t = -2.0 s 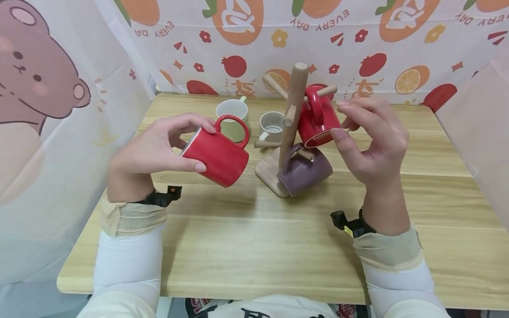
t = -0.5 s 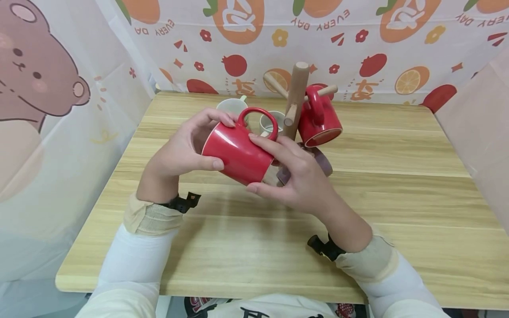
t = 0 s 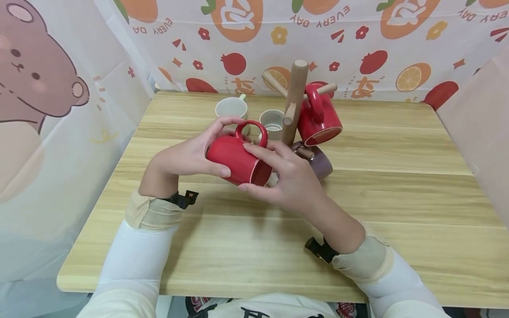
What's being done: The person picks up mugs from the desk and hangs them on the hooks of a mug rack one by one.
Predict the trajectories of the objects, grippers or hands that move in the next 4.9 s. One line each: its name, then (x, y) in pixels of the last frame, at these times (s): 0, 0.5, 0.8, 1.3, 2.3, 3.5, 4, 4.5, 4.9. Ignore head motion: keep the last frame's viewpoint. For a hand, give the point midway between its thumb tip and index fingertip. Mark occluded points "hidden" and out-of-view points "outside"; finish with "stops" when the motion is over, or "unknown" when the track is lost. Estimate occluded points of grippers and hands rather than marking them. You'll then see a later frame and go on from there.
red mug: (239, 159) (241, 163) (243, 163) (246, 163) (252, 160) (261, 163) (261, 163) (262, 159) (261, 158)
left hand: (224, 146) (228, 151) (231, 153) (236, 150) (244, 152) (252, 153) stops
right hand: (230, 167) (228, 173) (229, 173) (230, 169) (237, 168) (246, 162) (247, 166) stops

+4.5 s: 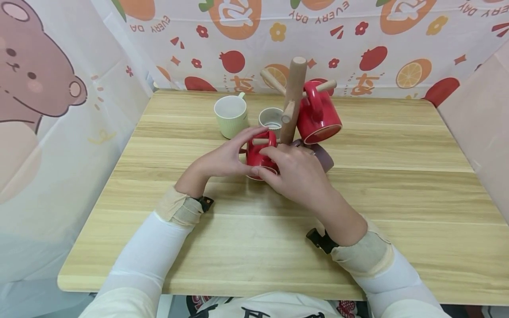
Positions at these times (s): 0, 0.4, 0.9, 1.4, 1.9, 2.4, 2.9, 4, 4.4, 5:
left hand: (252, 150) (252, 149) (245, 142) (224, 116) (235, 105) (237, 96) (238, 103) (234, 108) (231, 115) (224, 124)
right hand: (244, 164) (243, 165) (241, 166) (240, 165) (241, 165) (241, 166) (242, 163) (280, 116) stops

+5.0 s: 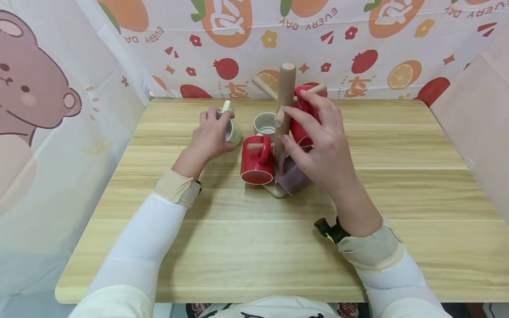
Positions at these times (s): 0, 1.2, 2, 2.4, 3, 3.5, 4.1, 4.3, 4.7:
pale green ribbed mug: (228, 127) (223, 130) (216, 102) (199, 84) (220, 117) (249, 149) (262, 164) (264, 170) (266, 173)
left hand: (219, 130) (211, 131) (201, 102) (173, 88) (185, 131) (217, 161) (231, 174) (236, 179) (240, 176)
right hand: (271, 122) (274, 119) (276, 118) (278, 117) (285, 117) (285, 151) (278, 157) (277, 156) (275, 147)

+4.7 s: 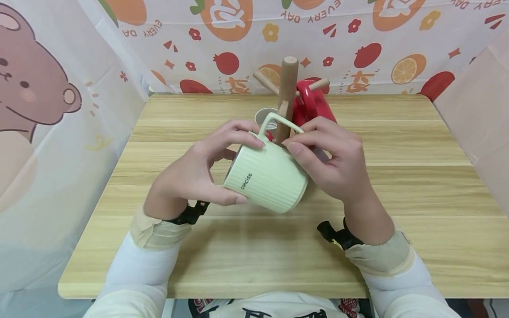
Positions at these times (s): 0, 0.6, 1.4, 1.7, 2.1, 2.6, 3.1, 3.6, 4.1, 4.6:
pale green ribbed mug: (267, 174) (270, 160) (271, 151) (270, 151) (271, 148) (269, 145) stops
left hand: (240, 174) (242, 159) (245, 146) (245, 144) (245, 141) (245, 139) (243, 137) (244, 134) (246, 128) (246, 126)
right hand: (276, 146) (279, 138) (283, 132) (281, 129) (278, 130) stops

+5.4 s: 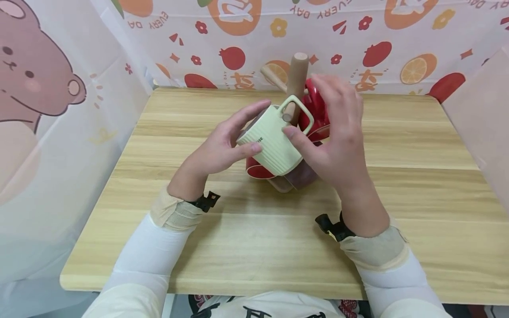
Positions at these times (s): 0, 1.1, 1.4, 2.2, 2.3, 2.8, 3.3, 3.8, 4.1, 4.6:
pale green ribbed mug: (273, 141) (272, 145) (272, 145) (271, 144) (271, 145) (274, 145) (285, 147) (299, 150) (308, 152) (310, 152)
wooden mug rack: (295, 91) (298, 73) (298, 75) (298, 75) (297, 75) (298, 77) (302, 81) (308, 90) (311, 92) (313, 92)
left hand: (252, 122) (252, 124) (254, 122) (255, 124) (255, 124) (258, 127) (263, 133) (271, 145) (277, 150) (279, 151)
right hand: (285, 101) (251, 81) (259, 85) (260, 88) (260, 88) (263, 90) (273, 101) (288, 110) (297, 116) (299, 113)

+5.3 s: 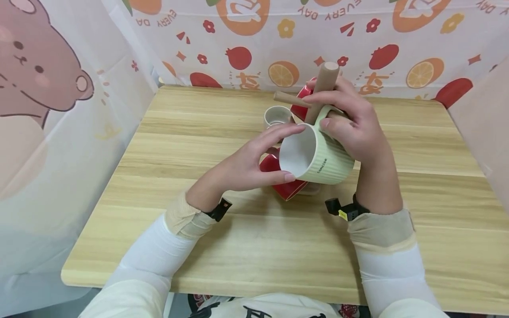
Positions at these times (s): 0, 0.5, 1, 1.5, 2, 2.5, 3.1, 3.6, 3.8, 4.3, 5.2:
small beige mug: (278, 117) (278, 117) (278, 117) (278, 117) (278, 117) (289, 122) (290, 121) (290, 122) (288, 123) (278, 130) (269, 136)
left hand: (287, 153) (287, 153) (274, 137) (263, 122) (268, 120) (274, 124) (281, 130) (279, 127) (276, 126) (266, 129) (259, 138)

